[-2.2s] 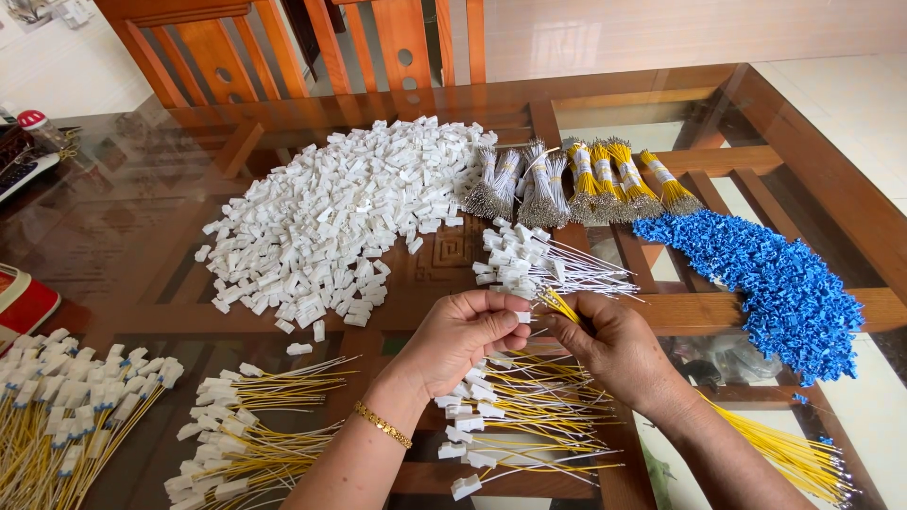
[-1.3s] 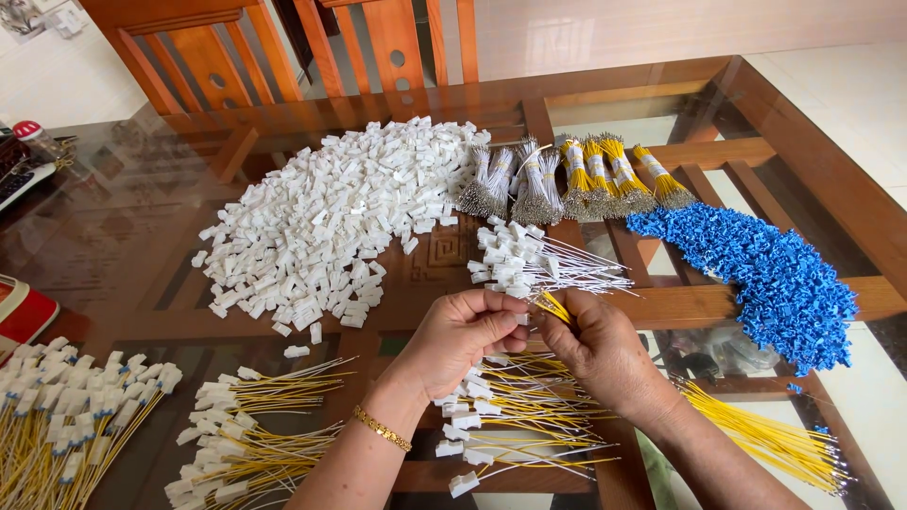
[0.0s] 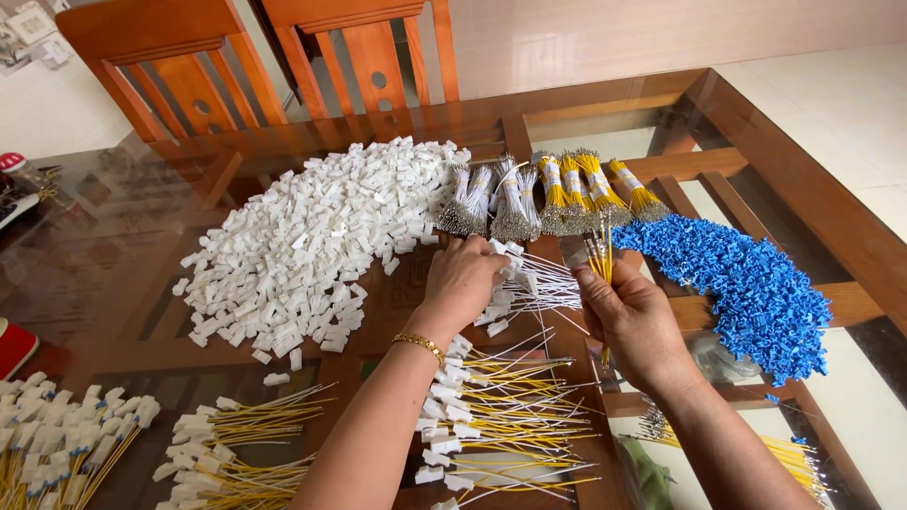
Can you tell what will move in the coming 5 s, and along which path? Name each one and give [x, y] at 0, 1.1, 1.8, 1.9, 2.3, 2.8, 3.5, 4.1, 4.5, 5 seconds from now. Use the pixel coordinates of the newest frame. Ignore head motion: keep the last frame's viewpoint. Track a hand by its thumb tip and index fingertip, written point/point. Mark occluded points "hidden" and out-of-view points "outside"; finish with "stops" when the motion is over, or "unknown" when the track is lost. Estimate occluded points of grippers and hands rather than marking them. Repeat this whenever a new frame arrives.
bunch of yellow wires: [602, 269] [543, 314] [541, 323] [538, 324] [532, 322] [527, 329] [592, 282] [550, 313] [540, 326] [537, 327]
white connector with wire: hidden [498, 318] [484, 332] [486, 336] [487, 336] [488, 342] hidden hidden hidden hidden
white connector with wire: hidden hidden hidden hidden hidden hidden hidden [490, 311] [489, 328] [493, 337]
left hand: [501, 277]/[507, 267] [504, 333]/[505, 318] [478, 334]/[481, 309] [482, 338]/[484, 313] [488, 340]/[486, 315] [490, 346]/[493, 327] [489, 271]/[490, 261] [481, 317]/[488, 304] [482, 338]/[489, 322] [490, 334]/[493, 322]
right hand: [586, 274]/[583, 290] [526, 338]/[528, 333] [523, 346]/[534, 353] [520, 344]/[533, 355] [518, 342]/[526, 352] [514, 348]/[518, 352] [565, 286]/[568, 300] [527, 320]/[531, 329] [526, 345]/[527, 344] [525, 344]/[529, 352]

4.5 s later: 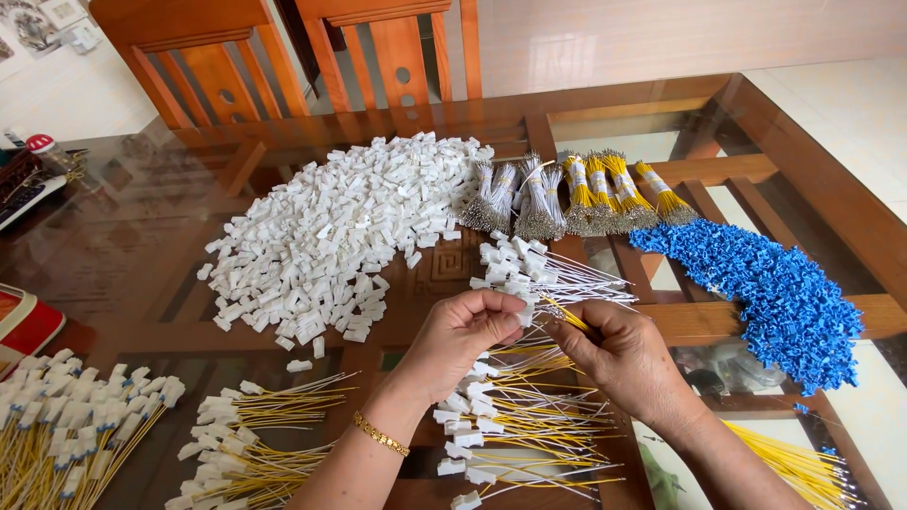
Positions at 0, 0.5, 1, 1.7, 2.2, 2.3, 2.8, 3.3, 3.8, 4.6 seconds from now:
bunch of yellow wires: [572, 317] [571, 318] [564, 322] [644, 257] [631, 277] [626, 281] [612, 285] [599, 300] [575, 317] [581, 312]
white connector with wire: [523, 317] [527, 326] [533, 333] hidden hidden hidden hidden hidden hidden hidden
white connector with wire: hidden hidden hidden hidden hidden hidden hidden [535, 299] [529, 323] [527, 323]
left hand: [516, 326]/[522, 311] [525, 322]/[527, 312] [531, 332]/[530, 323] [502, 321]/[508, 307] [535, 274]/[541, 275] [538, 271]/[539, 274] [531, 261]/[527, 266] [532, 310]/[547, 294] [525, 328]/[531, 325] [521, 314]/[529, 305]
right hand: [558, 335]/[558, 335] [558, 335]/[562, 342] [552, 337]/[556, 337] [639, 261]/[617, 269] [595, 285]/[602, 296] [590, 286]/[595, 298] [585, 288]/[588, 306] [564, 309]/[570, 319] [552, 333]/[547, 334] [557, 333]/[563, 343]

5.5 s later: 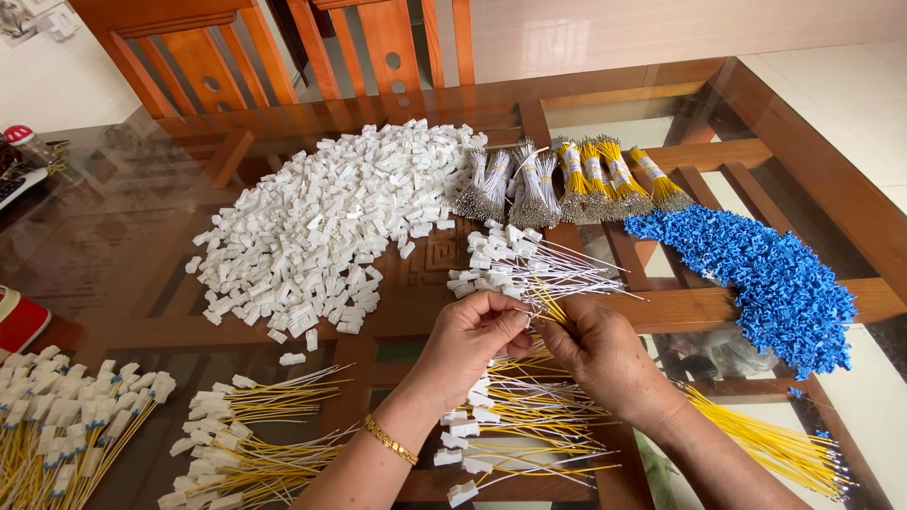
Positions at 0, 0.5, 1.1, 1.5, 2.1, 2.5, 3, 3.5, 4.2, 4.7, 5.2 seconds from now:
bunch of yellow wires: [556, 310] [557, 312] [628, 253] [605, 278] [578, 286] [561, 300] [567, 297] [564, 303] [558, 304] [556, 303] [610, 257]
white connector with wire: [526, 320] [532, 324] [479, 350] hidden hidden hidden hidden hidden hidden hidden hidden
white connector with wire: hidden hidden hidden hidden [516, 292] [520, 304] [517, 297] [522, 308] [525, 307] [529, 309] [488, 359]
left hand: [524, 313]/[526, 309] [529, 324]/[530, 318] [487, 344]/[482, 344] [500, 282]/[506, 271] [508, 309]/[496, 294] [510, 324]/[498, 311] [509, 296]/[520, 285] [509, 302]/[523, 296] [517, 305]/[521, 296] [520, 307]/[524, 300] [488, 376]/[493, 358]
right hand: [543, 331]/[559, 342] [553, 335]/[555, 338] [609, 259]/[592, 262] [572, 286]/[578, 296] [549, 297]/[554, 309] [545, 314]/[554, 319] [551, 314]/[564, 312] [548, 320]/[561, 326] [547, 316]/[559, 323] [546, 317]/[550, 317] [585, 267]/[574, 286]

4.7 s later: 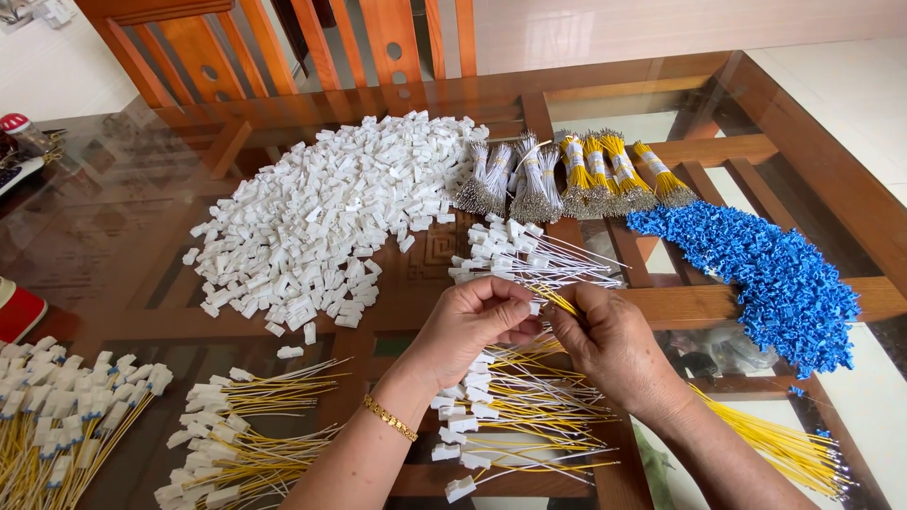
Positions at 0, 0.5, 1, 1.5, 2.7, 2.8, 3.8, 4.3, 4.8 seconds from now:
bunch of yellow wires: [561, 302] [618, 256] [600, 277] [584, 284] [570, 300] [566, 305] [605, 264] [581, 273] [573, 293]
white connector with wire: [533, 307] [491, 358] hidden hidden hidden hidden hidden hidden hidden
white connector with wire: hidden hidden hidden [505, 276] [525, 311] [527, 313] [501, 343] hidden hidden
left hand: [524, 305]/[528, 298] [491, 376]/[496, 357] [491, 280]/[491, 273] [499, 280]/[511, 268] [517, 301]/[526, 296] [519, 304]/[526, 299] [500, 337]/[508, 336] [514, 308]/[513, 297] [525, 295]/[534, 288]
right hand: [551, 316]/[555, 316] [592, 266]/[580, 285] [570, 289]/[572, 282] [553, 297]/[558, 302] [554, 322]/[563, 321] [548, 325]/[557, 326] [584, 275]/[567, 288] [577, 283]/[577, 291] [561, 301]/[562, 304]

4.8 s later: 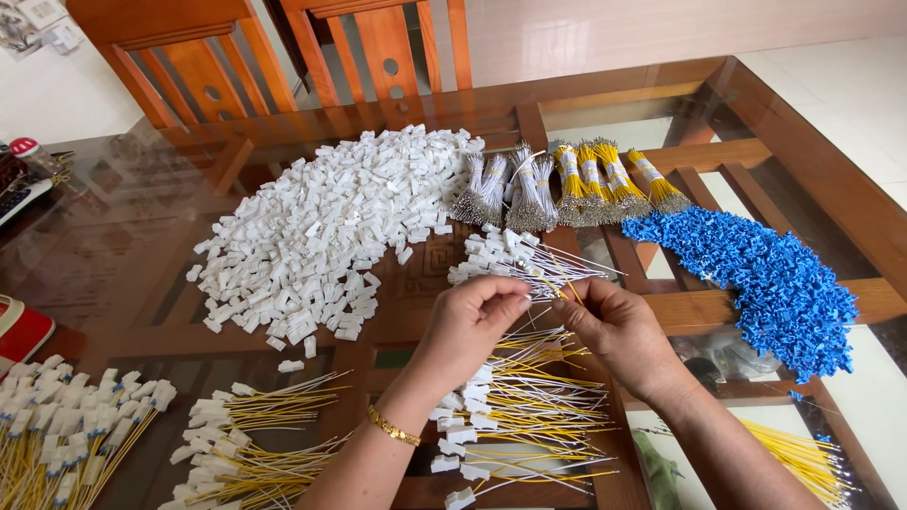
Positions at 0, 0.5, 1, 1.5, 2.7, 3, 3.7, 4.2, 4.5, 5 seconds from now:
bunch of yellow wires: [570, 297] [568, 300] [572, 299] [563, 305] [600, 272] [581, 283] [559, 297] [559, 303] stops
white connector with wire: hidden hidden hidden hidden hidden hidden [505, 308] [519, 313] stops
left hand: [522, 300]/[531, 293] [524, 311]/[528, 304] [515, 303]/[523, 296] [522, 307]/[528, 302] [511, 316]/[510, 307] [510, 307]/[512, 299] [514, 322]/[515, 296] [513, 316]/[521, 300] [518, 320]/[525, 305] [516, 321]/[519, 308]
right hand: [559, 305]/[559, 308] [546, 315]/[550, 321] [549, 315]/[554, 321] [549, 323]/[554, 335] [587, 282]/[584, 289] [564, 295]/[564, 307] [548, 309]/[560, 319] [555, 317]/[562, 311] [553, 325]/[564, 320] [549, 324]/[565, 329]

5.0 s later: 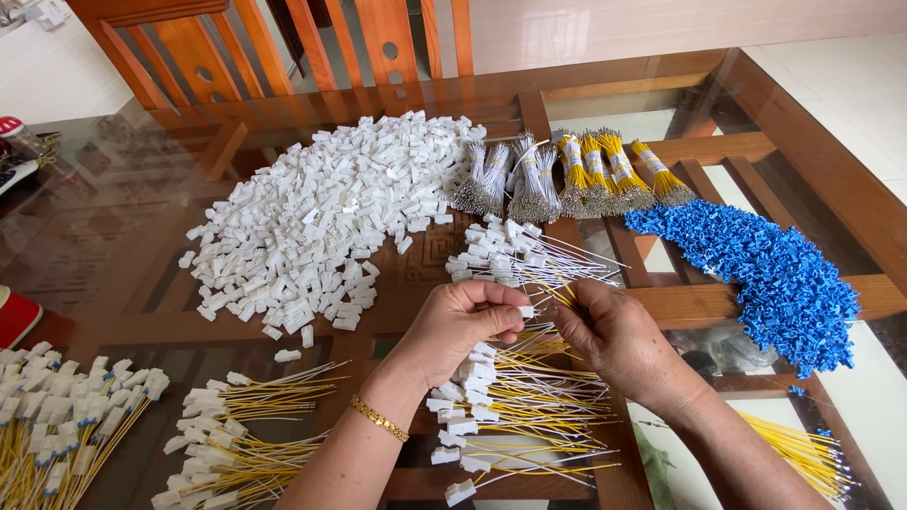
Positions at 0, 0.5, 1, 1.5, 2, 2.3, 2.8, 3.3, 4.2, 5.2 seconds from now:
bunch of yellow wires: [563, 297] [550, 299] [604, 264] [570, 282] [563, 298] [562, 298] [556, 299] [599, 262] [593, 264] [565, 300]
white connector with wire: hidden hidden hidden [514, 286] [515, 305] [525, 313] [527, 310] [518, 331] hidden hidden
white connector with wire: hidden hidden hidden hidden hidden hidden hidden hidden [547, 240] [523, 306]
left hand: [520, 313]/[523, 299] [525, 313]/[527, 303] [510, 317]/[505, 318] [516, 301]/[518, 283] [513, 310]/[517, 294] [525, 318]/[526, 302] [525, 314]/[525, 303] [513, 337]/[516, 327] [546, 250]/[549, 241] [520, 320]/[527, 315]
right hand: [554, 315]/[570, 321] [550, 315]/[557, 317] [583, 278]/[582, 250] [564, 300]/[562, 297] [553, 321]/[558, 308] [554, 321]/[556, 318] [547, 316]/[551, 319] [581, 283]/[571, 304] [593, 277]/[594, 282] [548, 321]/[546, 317]

